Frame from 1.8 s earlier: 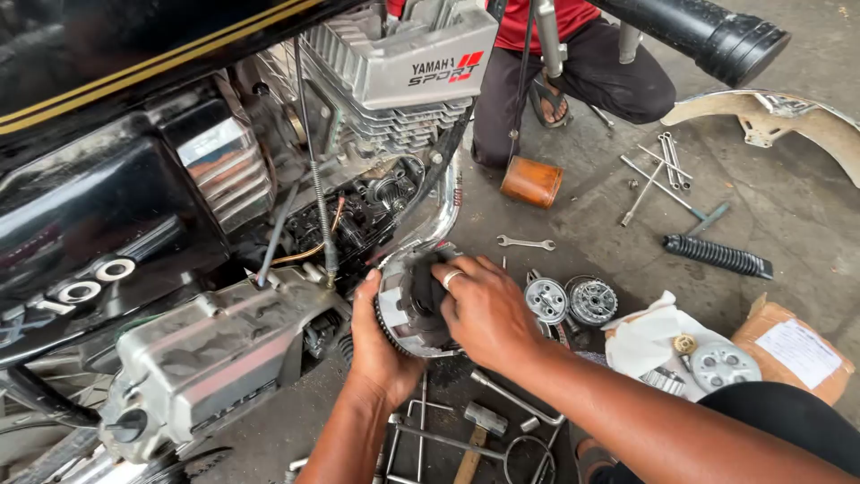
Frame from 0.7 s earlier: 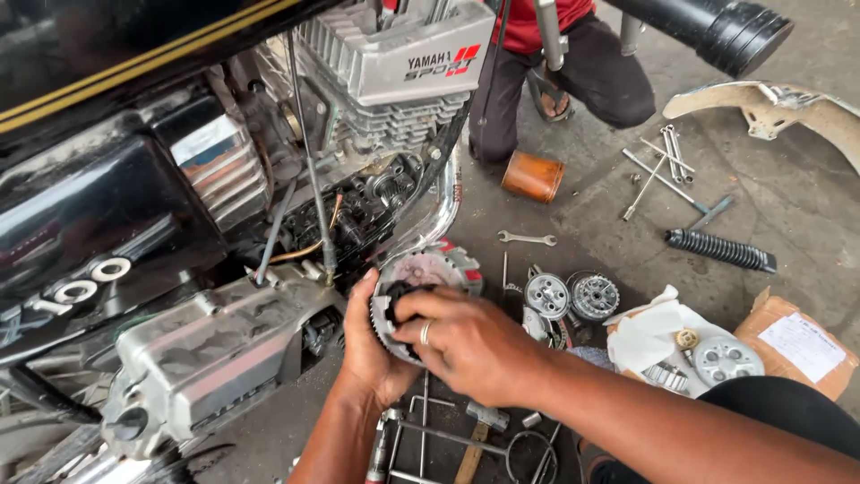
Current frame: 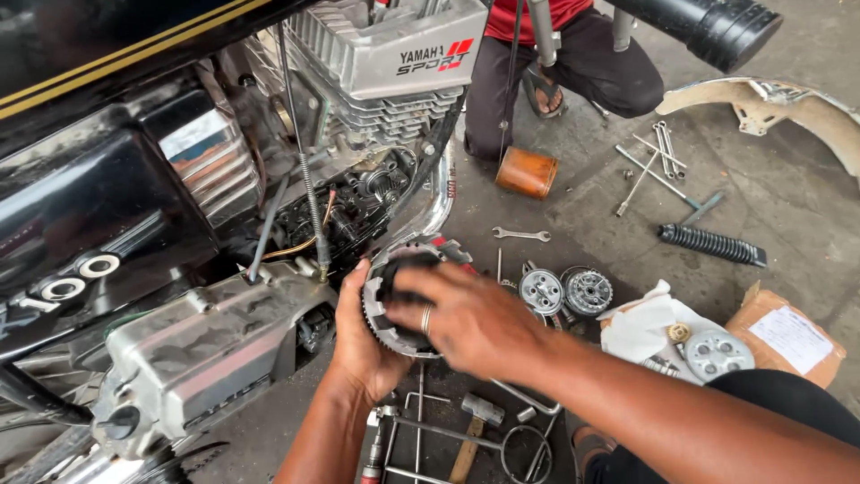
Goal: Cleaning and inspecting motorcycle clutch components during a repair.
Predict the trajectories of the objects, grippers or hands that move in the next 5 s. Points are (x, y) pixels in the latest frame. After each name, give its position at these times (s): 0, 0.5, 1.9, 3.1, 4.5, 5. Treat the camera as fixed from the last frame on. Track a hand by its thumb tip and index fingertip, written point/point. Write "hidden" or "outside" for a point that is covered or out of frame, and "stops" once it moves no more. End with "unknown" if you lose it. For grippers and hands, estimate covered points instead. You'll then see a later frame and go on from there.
clutch basket with ring gear: (410, 293) (406, 303) (422, 299) (421, 300) (446, 309) (419, 280)
black cleaning rag: (407, 285) (447, 293) (433, 326) (436, 320) (441, 258) (500, 230)
left hand: (357, 263)/(416, 261) (351, 271)/(406, 259) (384, 271)/(424, 278) (374, 273)/(420, 279) (431, 285)/(391, 251) (418, 274)/(359, 245)
right hand: (436, 312)/(393, 292) (439, 270)/(431, 246) (445, 341)/(427, 335) (455, 334)/(440, 323) (431, 255)/(429, 241) (530, 168)/(511, 181)

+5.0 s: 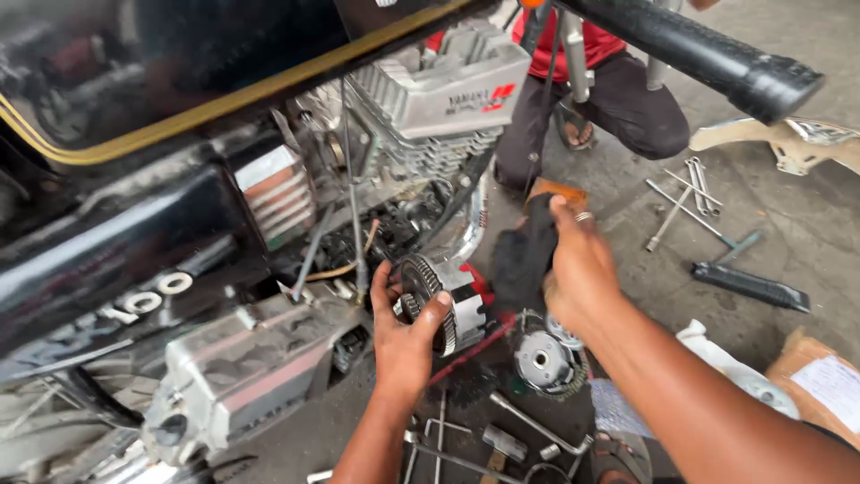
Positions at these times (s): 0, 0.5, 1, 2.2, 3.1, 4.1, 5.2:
clutch basket with ring gear: (443, 304) (479, 291) (470, 327) (430, 309) (428, 316) (438, 277) (426, 314)
black cleaning rag: (524, 258) (514, 239) (525, 213) (512, 263) (484, 348) (471, 291) (512, 250)
left hand: (444, 298)/(386, 266) (394, 277)/(417, 278) (362, 282)/(458, 273) (393, 301)/(388, 265) (447, 340)/(412, 269) (417, 289)/(412, 267) unknown
right hand: (557, 200)/(536, 211) (492, 244)/(484, 229) (516, 217)/(526, 189) (513, 245)/(528, 224) (478, 306)/(478, 244) (467, 343)/(470, 260) (506, 227)/(533, 214)

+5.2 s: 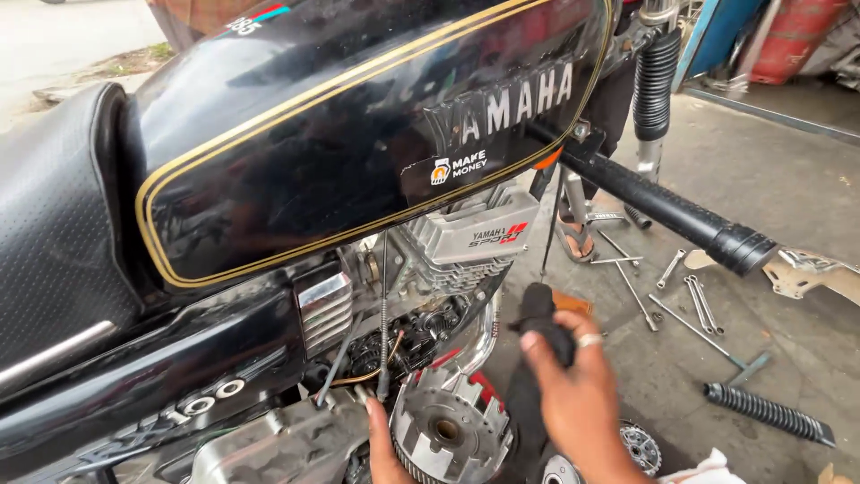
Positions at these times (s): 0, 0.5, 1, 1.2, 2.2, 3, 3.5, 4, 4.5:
clutch basket with ring gear: (452, 425) (446, 443) (443, 441) (441, 447) (443, 441) (446, 465) (437, 456) (419, 435) (425, 443)
black cleaning rag: (535, 363) (479, 451) (468, 405) (462, 428) (500, 398) (474, 477) (466, 437) outside (548, 478)
right hand: (529, 341)/(552, 328) outside/(466, 449) (493, 430)/(483, 392) (475, 464)/(454, 424) (509, 432)/(507, 407) outside (469, 479)/(458, 454) outside (530, 433)/(530, 404)

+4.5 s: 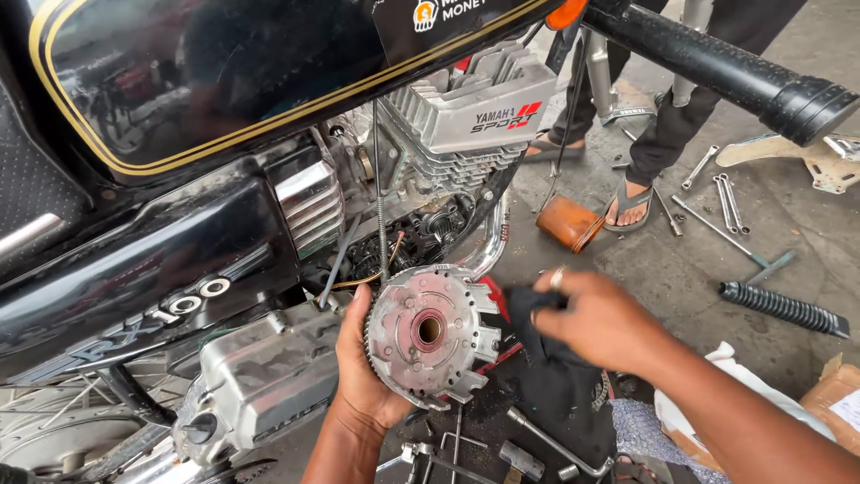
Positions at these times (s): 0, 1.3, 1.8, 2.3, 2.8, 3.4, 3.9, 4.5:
clutch basket with ring gear: (430, 333) (480, 378) (497, 374) (508, 371) (474, 364) (472, 356) (475, 351) (467, 325)
black cleaning rag: (554, 366) (642, 235) (627, 274) (592, 312) (510, 355) (504, 345) (543, 398) (614, 316)
left hand: (358, 286)/(436, 282) (401, 318)/(486, 323) unknown
right hand: (537, 326)/(538, 300) (659, 211)/(665, 185) (637, 233)/(642, 204) (587, 275)/(575, 263) (483, 383)/(498, 284) (474, 370)/(480, 287) (494, 308)/(496, 291) (595, 254)/(584, 229)

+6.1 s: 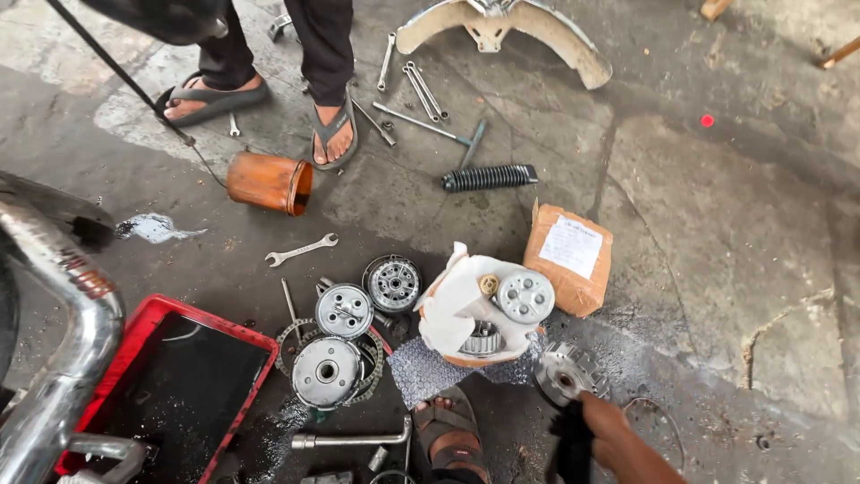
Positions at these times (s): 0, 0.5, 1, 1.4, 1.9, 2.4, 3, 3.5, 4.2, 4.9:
clutch basket with ring gear: (564, 376) (538, 358) (549, 356) (549, 356) (549, 356) (549, 356) (549, 356) hidden hidden hidden
black cleaning rag: (571, 441) (505, 409) (487, 392) (388, 369) (397, 333) (530, 294) (504, 337) (422, 400) outside outside
ribbed silver inner clutch hub: (481, 339) (481, 339) (481, 339) (481, 339) (481, 339) (481, 339) hidden hidden outside outside
right hand: (582, 393)/(573, 403) (534, 382)/(531, 391) (501, 385)/(501, 351) (413, 351)/(412, 310) (395, 365)/(387, 323) (549, 284)/(538, 266) (495, 343)/(491, 331) unknown

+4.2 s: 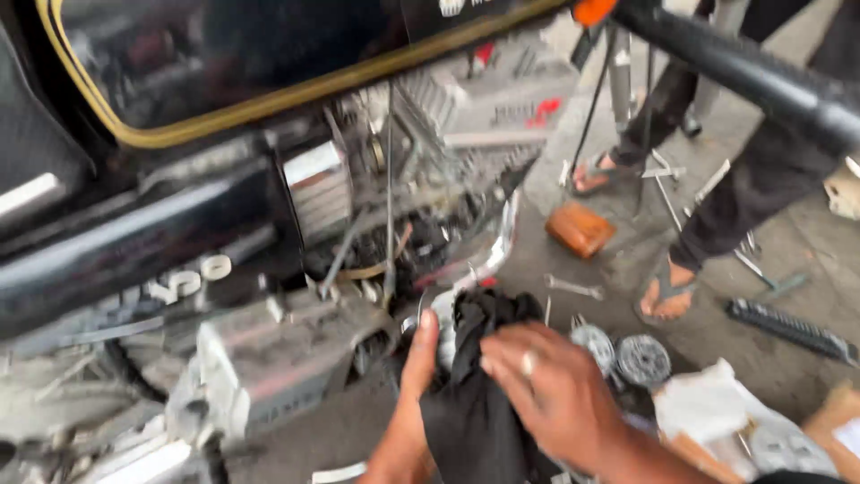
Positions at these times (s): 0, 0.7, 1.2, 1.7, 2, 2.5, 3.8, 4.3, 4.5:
black cleaning rag: (477, 383) (487, 337) (460, 307) (480, 330) (494, 338) (483, 325) (486, 290) (485, 357) (485, 357)
ribbed silver inner clutch hub: (443, 329) (472, 369) (473, 381) (458, 372) (461, 364) (437, 328) (465, 323) (454, 384) (452, 362)
left hand: (415, 314)/(487, 325) (488, 360)/(495, 338) (468, 350)/(478, 340) (440, 318)/(482, 327) (477, 359)/(485, 347) (430, 312)/(454, 312) (453, 317)/(457, 288) (452, 336)/(464, 323) (452, 335)/(441, 301)
right hand: (486, 360)/(486, 343) (502, 331)/(498, 317) (491, 323)/(487, 305) (506, 307)/(492, 288) (481, 310)/(481, 288) (494, 298)/(482, 289) (492, 320)/(481, 284) (488, 365)/(464, 320) (485, 348)/(473, 323)

